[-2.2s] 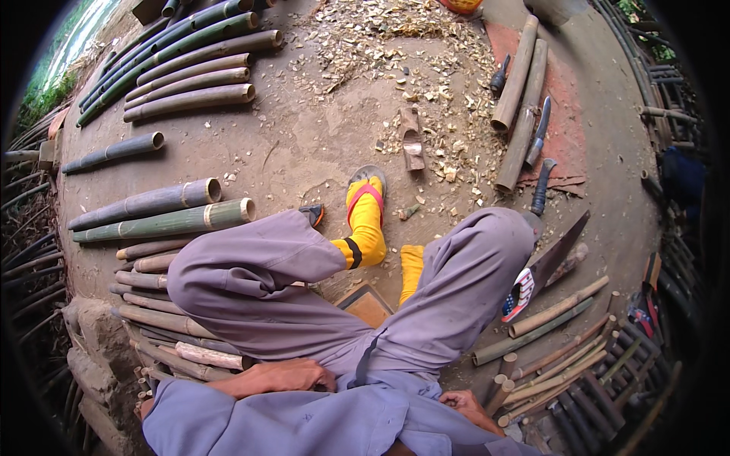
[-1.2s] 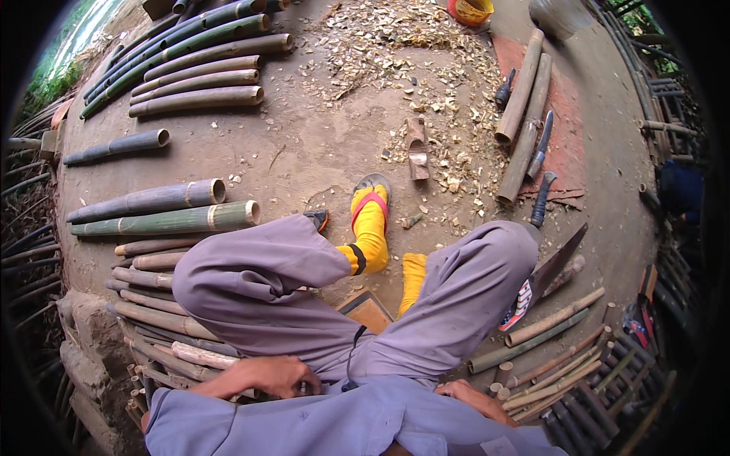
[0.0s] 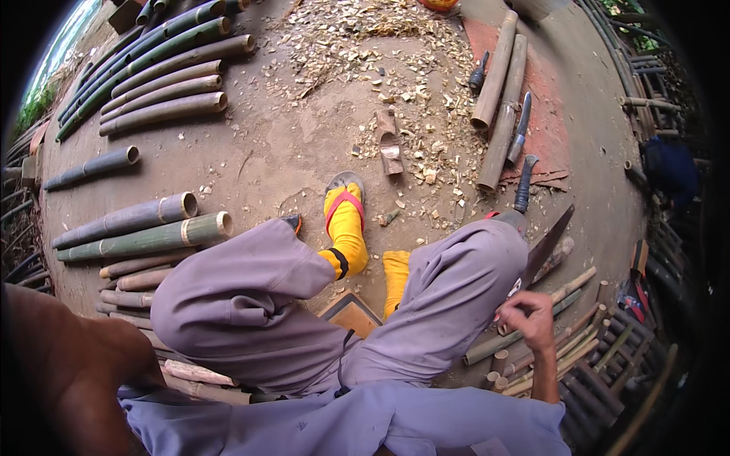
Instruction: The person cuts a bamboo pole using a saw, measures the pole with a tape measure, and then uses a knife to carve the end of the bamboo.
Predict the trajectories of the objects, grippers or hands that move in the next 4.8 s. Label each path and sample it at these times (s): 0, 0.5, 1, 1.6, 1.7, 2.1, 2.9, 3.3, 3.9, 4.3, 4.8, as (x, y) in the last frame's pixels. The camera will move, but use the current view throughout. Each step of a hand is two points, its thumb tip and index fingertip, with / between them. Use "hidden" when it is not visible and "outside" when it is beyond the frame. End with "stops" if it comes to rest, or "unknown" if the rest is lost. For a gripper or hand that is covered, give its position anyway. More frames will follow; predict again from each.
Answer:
pale wooden block: (198, 373) (198, 373) (198, 373) (200, 366) (202, 368) (143, 354) (381, 163) (372, 167) (376, 177) stops
brown bamboo pole: (508, 114) (508, 114) (508, 114) (508, 114) (508, 114) (508, 114) (508, 114) (518, 110) (411, 63) (313, 90) (300, 89)
long knife with grey handle: (520, 128) (520, 128) (520, 128) (520, 128) (520, 128) (520, 128) (520, 128) (520, 128) (520, 128) (524, 123) (543, 137)
right hand: (503, 309)/(502, 313) (467, 247)/(463, 240) (424, 228)/(422, 221) (421, 239)/(422, 231) (421, 244)/(422, 235) (452, 228)/(455, 218) (408, 195)/(421, 187) (477, 170)/(498, 162) (463, 195)/(467, 163) (504, 147)/(516, 144) (503, 176)/(512, 171)

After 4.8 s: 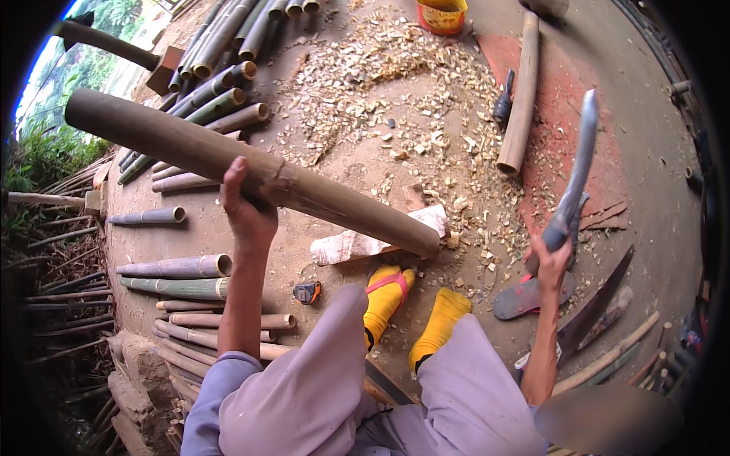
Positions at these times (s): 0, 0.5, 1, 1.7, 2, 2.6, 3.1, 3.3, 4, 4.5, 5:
brown bamboo pole: (271, 180) (264, 195) (273, 220) (257, 222) (259, 229) (262, 226) (259, 229) stops
long knife with grey handle: (576, 180) (508, 246) (516, 254) (475, 236) (466, 238) (462, 242) (465, 242) (464, 242) (466, 240) (463, 242) (450, 242)
left hand: (238, 166)/(246, 144) (228, 182)/(238, 172) (208, 214)/(238, 196) (211, 224)/(222, 207) (215, 223)/(224, 213) (215, 224)/(223, 215) (214, 230)/(223, 219) (215, 233)/(223, 221) (216, 243)/(219, 223) (205, 236)/(216, 224) (173, 234)/(193, 212)
right hand: (535, 235)/(549, 225) (492, 309)/(513, 291) (498, 311)/(520, 294) (465, 301)/(481, 282) (461, 297)/(478, 281) (456, 299)/(473, 283) (455, 300)/(473, 284) (454, 299)/(473, 282) (456, 300)/(473, 284) (452, 299)/(473, 281) (448, 295)/(467, 282)

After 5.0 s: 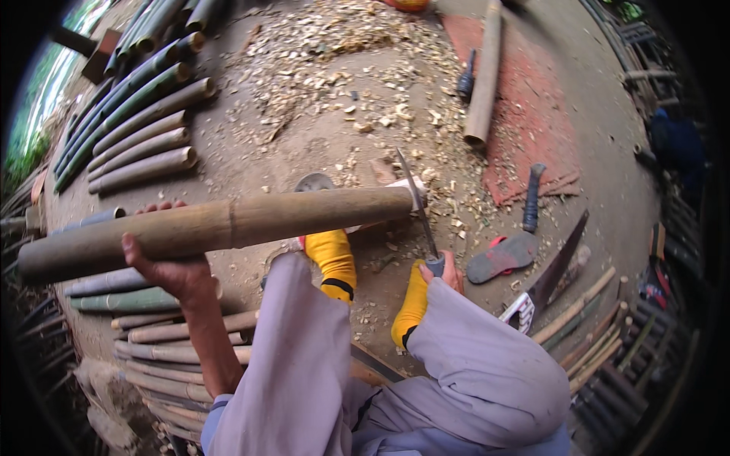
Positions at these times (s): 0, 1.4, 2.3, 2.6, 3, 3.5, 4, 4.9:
brown bamboo pole: (228, 223) (273, 217) (265, 208) (268, 217) (264, 224) (273, 205) (259, 222) (241, 211)
long knife with grey handle: (421, 214) (406, 183) (404, 180) (421, 209) (427, 207) (398, 181) (407, 184) (405, 176)
left hand: (125, 238)/(145, 206) (107, 249)/(119, 160) (83, 207)/(108, 147) (85, 245)/(91, 166) (97, 283)/(88, 176) (92, 224)/(98, 140) (75, 252)/(72, 170) (60, 229)/(68, 166)
right hand: (423, 267)/(439, 252) (412, 240)/(427, 230) (414, 235)/(427, 224) (412, 230)/(429, 218) (416, 235)/(432, 225) (410, 237)/(426, 231) (412, 230)/(424, 229) (412, 239)/(425, 227)

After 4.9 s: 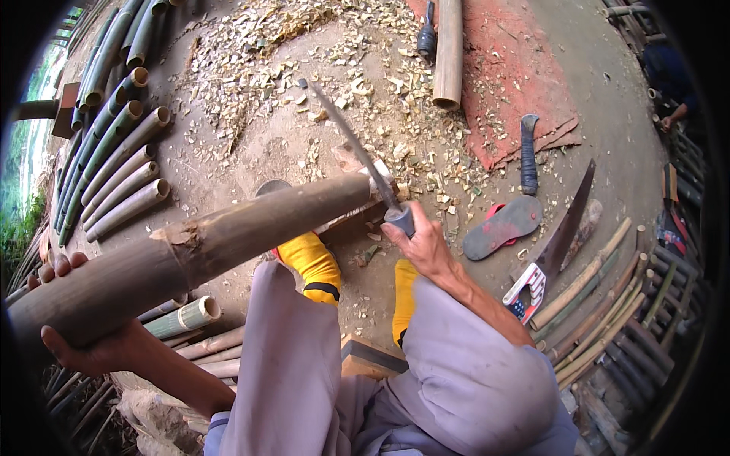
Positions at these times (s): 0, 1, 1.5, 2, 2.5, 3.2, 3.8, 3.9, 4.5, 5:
brown bamboo pole: (188, 253) (204, 265) (203, 255) (202, 262) (203, 282) (204, 266) (201, 278) (202, 285) (189, 269) (256, 234)
long knife with grey handle: (365, 160) (383, 161) (368, 165) (369, 164) (367, 156) (367, 178) (366, 166) (386, 137) (357, 173) (354, 168)
left hand: (48, 329)/(41, 268) (81, 394)/(37, 308) (51, 358)/(34, 270) (55, 345)/(40, 283) (83, 394)/(38, 305) (57, 353)/(41, 290) (77, 401)/(36, 319) (92, 411)/(39, 325) (73, 343)/(58, 285) (191, 267)/(166, 250)
right hand: (385, 230)/(401, 212) (386, 231)/(407, 210) (385, 219)/(401, 213) (384, 222)/(400, 215) (385, 233)/(399, 218) (377, 227)/(395, 213) (382, 221)/(395, 214) (392, 237)/(404, 217) (377, 232)/(388, 229) (377, 232)/(397, 223)

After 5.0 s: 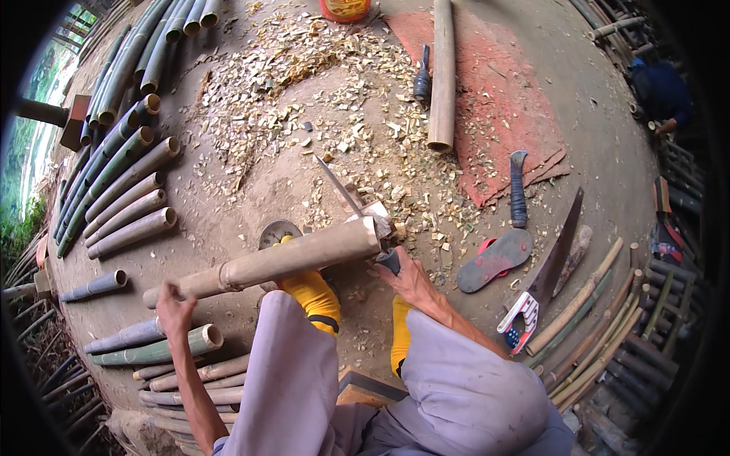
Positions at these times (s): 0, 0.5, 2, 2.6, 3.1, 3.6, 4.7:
brown bamboo pole: (260, 268) (85, 219) (189, 264) (188, 271) (192, 280) (187, 263) (198, 279)
long knife with grey handle: (355, 209) (359, 214) (391, 173) (355, 211) (363, 200) (363, 189) (370, 205)
left hand: (196, 295)/(172, 277) (119, 245)/(108, 228) (105, 291)/(105, 223) (122, 321)/(106, 235) (135, 348)/(105, 245) (90, 260)/(100, 226) (114, 340)/(99, 250)
right hand: (376, 268)/(395, 260) (376, 269)/(391, 254) (387, 285)/(403, 257) (376, 266)/(390, 252) (384, 268)/(395, 254) (380, 272)/(396, 249) (386, 260)/(400, 250)

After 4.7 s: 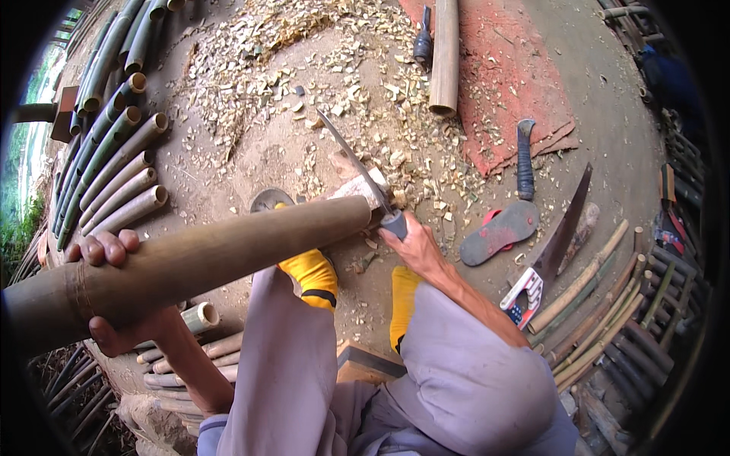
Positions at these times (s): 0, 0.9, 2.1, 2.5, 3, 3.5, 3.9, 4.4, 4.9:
brown bamboo pole: (177, 264) (168, 260) (172, 264) (173, 262) (171, 256) (173, 270) (179, 275) stops
long knife with grey handle: (364, 172) (362, 179) (347, 177) (362, 170) (351, 167) (353, 150) (364, 146) (382, 209) (364, 187)
left hand: (97, 339)/(76, 246) (73, 297)/(72, 238) (72, 301)/(69, 250) (77, 305)/(70, 245) (55, 293)/(57, 242) (67, 326)/(56, 260) (82, 358)/(54, 270) (88, 365)/(46, 259) (74, 371)/(47, 281)
right hand: (382, 230)/(397, 220) (379, 239)/(393, 227) (370, 239)/(389, 225) (378, 222)/(390, 217) (372, 236)/(383, 228) (369, 248)/(387, 227) (379, 240)/(388, 229) stops

